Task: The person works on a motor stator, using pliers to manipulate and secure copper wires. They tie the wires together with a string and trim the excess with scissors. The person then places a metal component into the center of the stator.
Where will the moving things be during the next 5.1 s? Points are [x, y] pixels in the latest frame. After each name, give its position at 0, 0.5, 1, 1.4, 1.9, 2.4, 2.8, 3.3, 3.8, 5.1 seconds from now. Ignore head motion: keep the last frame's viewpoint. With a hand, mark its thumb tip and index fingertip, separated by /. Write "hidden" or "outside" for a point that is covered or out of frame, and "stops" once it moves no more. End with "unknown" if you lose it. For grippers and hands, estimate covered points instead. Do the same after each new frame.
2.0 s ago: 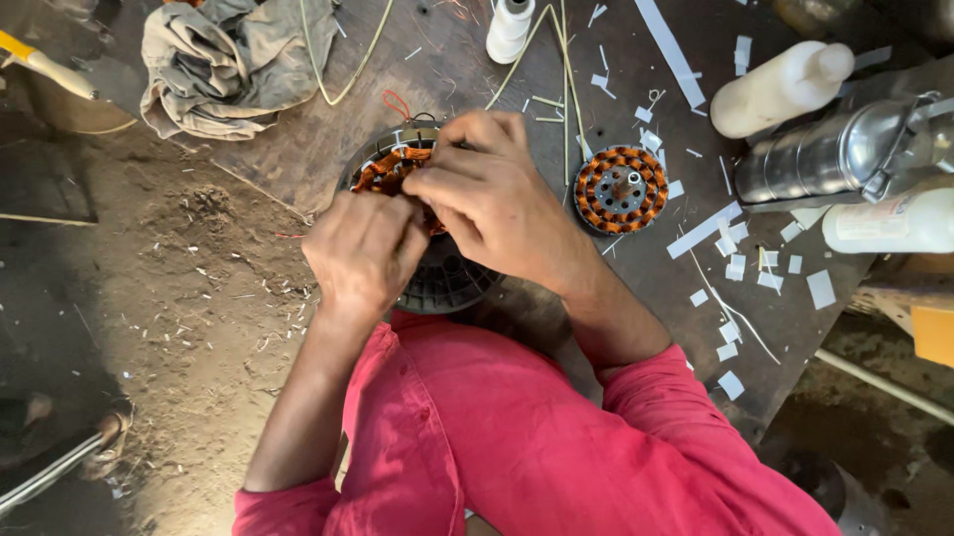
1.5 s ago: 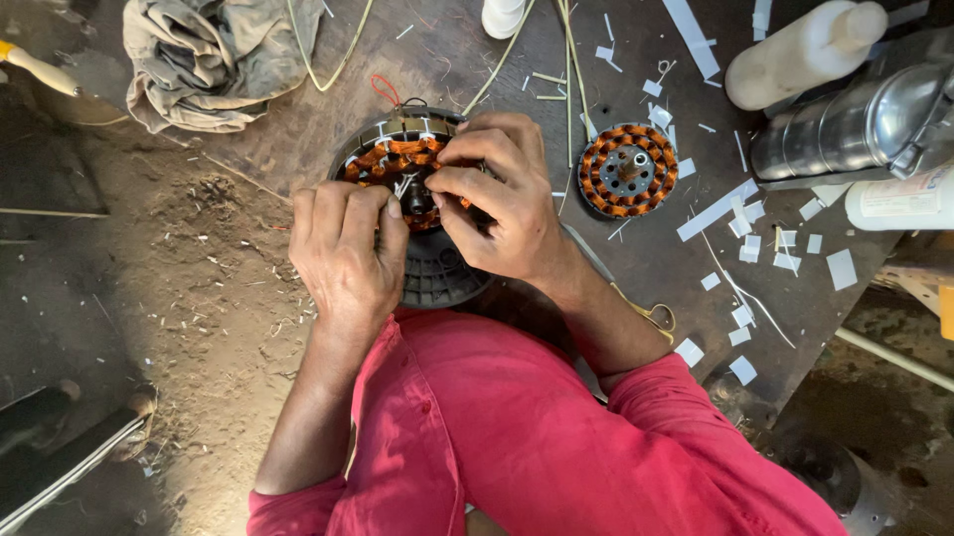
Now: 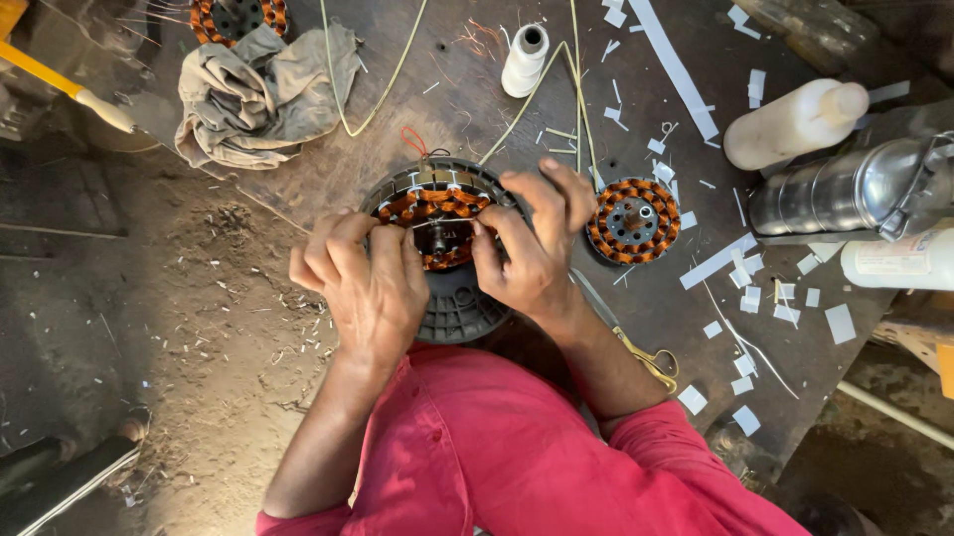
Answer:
brass-handled scissors: [626, 339] [626, 339] [626, 339] [609, 313] [608, 331] [612, 328] [590, 336] [594, 343] [546, 342] [494, 283]
short white string: [443, 222] [437, 231] [435, 241] [430, 249] [435, 242] [429, 235] [430, 232] [419, 232] [430, 234] hidden
left hand: [405, 234]/[398, 230] [429, 243]/[418, 236] [435, 228]/[421, 218] [440, 238]/[433, 228] [436, 242]/[429, 231] [424, 241]/[421, 229] [428, 243]/[423, 232] [425, 232]/[420, 233] [435, 238]/[432, 228] [434, 266]/[425, 252]
right hand: [484, 224]/[489, 219] [451, 254]/[467, 256] [440, 242]/[462, 258] [576, 283]/[587, 269] [613, 351]/[616, 319] [615, 374]/[630, 341] [599, 373]/[612, 350] [612, 378]/[610, 368] [619, 377]/[577, 378] [534, 325]/[528, 328]

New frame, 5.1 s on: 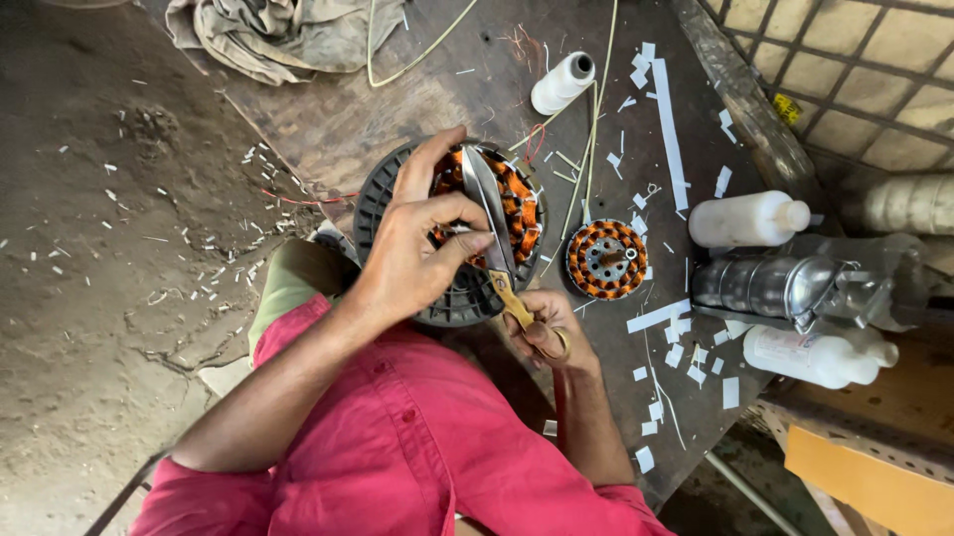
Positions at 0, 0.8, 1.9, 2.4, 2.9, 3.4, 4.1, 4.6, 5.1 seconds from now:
copper-wound stator: [477, 205] [493, 200] outside outside [666, 8] stops
copper-wound stator: hidden outside outside outside outside [521, 77] [483, 207] [470, 195] [464, 201]
brass-handled scissors: [502, 280] [542, 299] [569, 263] stops
black plastic wire spool: [444, 238] [444, 238] [457, 233] [470, 237] [467, 242] [477, 201] [498, 183] stops
left hand: [479, 244]/[477, 228] [521, 228]/[518, 179] [515, 291]/[509, 182] [522, 296]/[514, 189] [530, 301]/[521, 201] [494, 270]/[492, 251] [487, 269]/[488, 234] [495, 267]/[500, 237] [497, 326]/[507, 316]
right hand: [534, 328]/[514, 331] [528, 334]/[542, 330] outside outside outside [556, 39]/[544, 35] [530, 219]/[512, 186] [511, 313]/[509, 310] [504, 295]/[498, 288]

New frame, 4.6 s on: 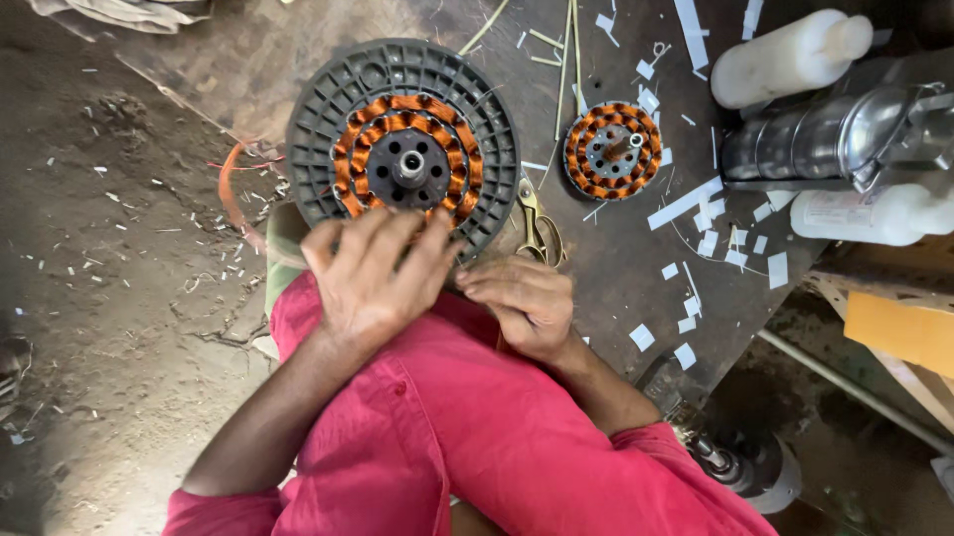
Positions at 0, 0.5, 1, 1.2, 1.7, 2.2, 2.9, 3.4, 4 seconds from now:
copper-wound stator: [407, 161] [403, 168] [402, 169] [400, 175] [413, 167] [414, 165] [416, 171] [420, 180] [409, 174]
left hand: [447, 245]/[440, 214] [462, 312]/[469, 300] [431, 260]/[449, 238] [431, 260]/[450, 240] [444, 248]/[458, 228] [451, 249]/[459, 231] [452, 252]/[460, 232] [450, 252]/[461, 232] [442, 267]/[459, 242]
right hand: [478, 290]/[474, 289] [471, 268]/[465, 259] [467, 267]/[468, 257] [476, 265]/[478, 255] [470, 252]/[474, 243] [481, 250]/[484, 250] [477, 249]/[478, 243] [479, 259]/[474, 248] [488, 269]/[488, 266]

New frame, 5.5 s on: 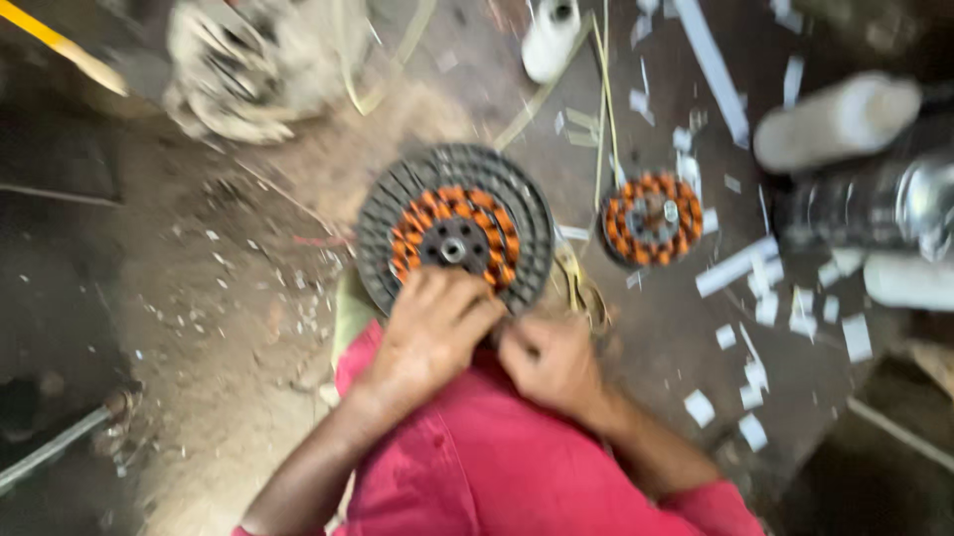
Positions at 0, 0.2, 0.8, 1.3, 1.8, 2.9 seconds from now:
left hand: [478, 321]/[498, 300] [479, 325]/[502, 304] [478, 323]/[499, 303] [480, 327]/[503, 303] [497, 380]/[515, 375] [463, 332]/[488, 310]
right hand: [510, 317]/[509, 315] [515, 318]/[511, 313] [518, 316]/[519, 319] [520, 323]/[516, 321] [493, 339]/[487, 331] [507, 335]/[507, 327]

